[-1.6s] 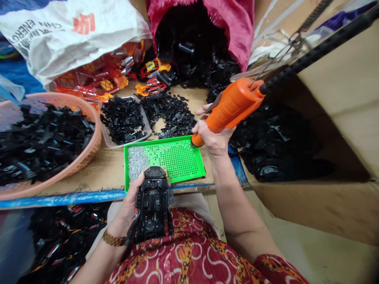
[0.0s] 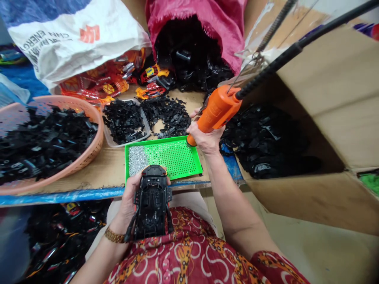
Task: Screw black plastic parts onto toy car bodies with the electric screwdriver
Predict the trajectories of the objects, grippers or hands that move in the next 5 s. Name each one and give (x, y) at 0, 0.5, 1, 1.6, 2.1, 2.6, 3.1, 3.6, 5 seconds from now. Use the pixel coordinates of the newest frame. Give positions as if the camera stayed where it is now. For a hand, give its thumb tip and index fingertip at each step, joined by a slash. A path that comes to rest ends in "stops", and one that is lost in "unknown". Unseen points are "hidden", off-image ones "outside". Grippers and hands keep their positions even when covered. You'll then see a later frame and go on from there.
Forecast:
orange electric screwdriver: (214, 113) (237, 108) (226, 152) (224, 145) (225, 152) (235, 168) (263, 118) (230, 115) (220, 116)
toy car body with black underside: (152, 203) (156, 203) (155, 205) (159, 205) (161, 205) (160, 206) (154, 202) (154, 198) (157, 200)
left hand: (146, 172)/(163, 171) (151, 172)/(166, 173) (145, 173)/(159, 174) (150, 175)/(159, 171) (152, 174)/(158, 176) (152, 173)/(158, 179) (147, 171)/(162, 170) (147, 168)/(163, 168) (153, 169)/(166, 169)
right hand: (189, 124)/(195, 115) (198, 120)/(209, 109) (183, 163)/(193, 139) (173, 167)/(180, 159) (174, 173)/(179, 152) (166, 182)/(179, 169) (209, 138)/(219, 118) (201, 125)/(209, 116) (193, 124)/(198, 118)

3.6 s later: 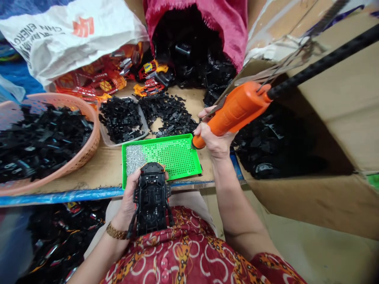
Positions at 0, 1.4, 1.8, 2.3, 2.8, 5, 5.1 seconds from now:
orange electric screwdriver: (231, 113) (220, 114) (241, 108) (252, 132) (238, 149) (227, 137) (227, 136)
toy car body with black underside: (152, 199) (154, 202) (151, 200) (155, 199) (156, 202) (161, 205) (161, 205)
right hand: (200, 124)/(208, 114) (192, 123)/(197, 116) (200, 119)/(211, 111) (192, 149)/(212, 120) (161, 177)/(168, 151) (157, 176)/(165, 147) (157, 176)/(165, 147)

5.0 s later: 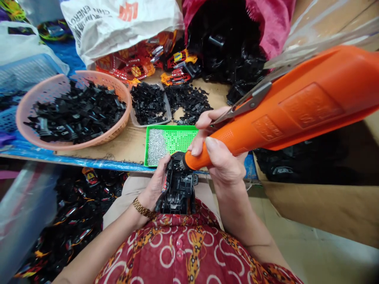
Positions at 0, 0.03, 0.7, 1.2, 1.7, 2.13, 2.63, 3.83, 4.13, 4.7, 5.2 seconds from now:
orange electric screwdriver: (278, 113) (278, 112) (280, 133) (296, 137) (285, 132) (264, 107) (268, 103) (276, 44) stops
toy car body with black underside: (178, 185) (178, 185) (176, 186) (171, 186) (168, 183) (158, 172) (154, 169) (142, 202) (142, 195) (146, 192) (156, 197)
right hand: (201, 143)/(212, 118) (201, 142)/(212, 118) (195, 155)/(209, 146) (247, 145)/(262, 120) (243, 136)/(257, 104) (219, 118)/(233, 110) (234, 112)/(263, 82) (158, 205)/(147, 169) (182, 124)/(179, 125) (178, 119)/(175, 117) (188, 121)/(194, 122)

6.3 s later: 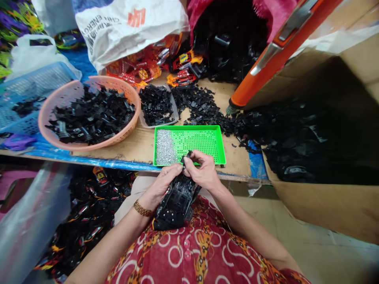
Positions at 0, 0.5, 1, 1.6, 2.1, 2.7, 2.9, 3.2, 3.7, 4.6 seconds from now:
small black plastic part: (187, 158) (189, 170) (187, 173) (186, 175) (186, 173) stops
left hand: (187, 167)/(185, 174) (183, 178)/(188, 175) unknown
right hand: (184, 158)/(191, 166) (190, 174)/(199, 177) (189, 178)/(196, 180) (189, 180)/(195, 180) (189, 178)/(194, 178) (187, 176)/(193, 177) (187, 177)/(194, 178) (187, 175)/(195, 178) (187, 179)/(195, 178) (189, 176)/(194, 177)

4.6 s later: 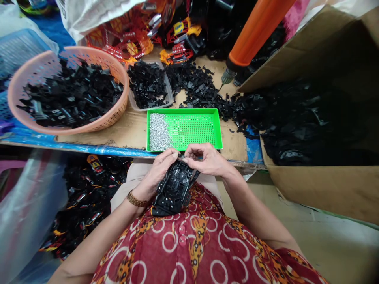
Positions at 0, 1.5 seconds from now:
left hand: (184, 154)/(177, 161) (183, 164)/(182, 164)

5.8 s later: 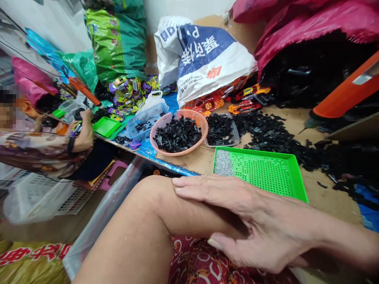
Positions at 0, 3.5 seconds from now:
right hand: (215, 231)/(178, 193) (157, 180)/(136, 169)

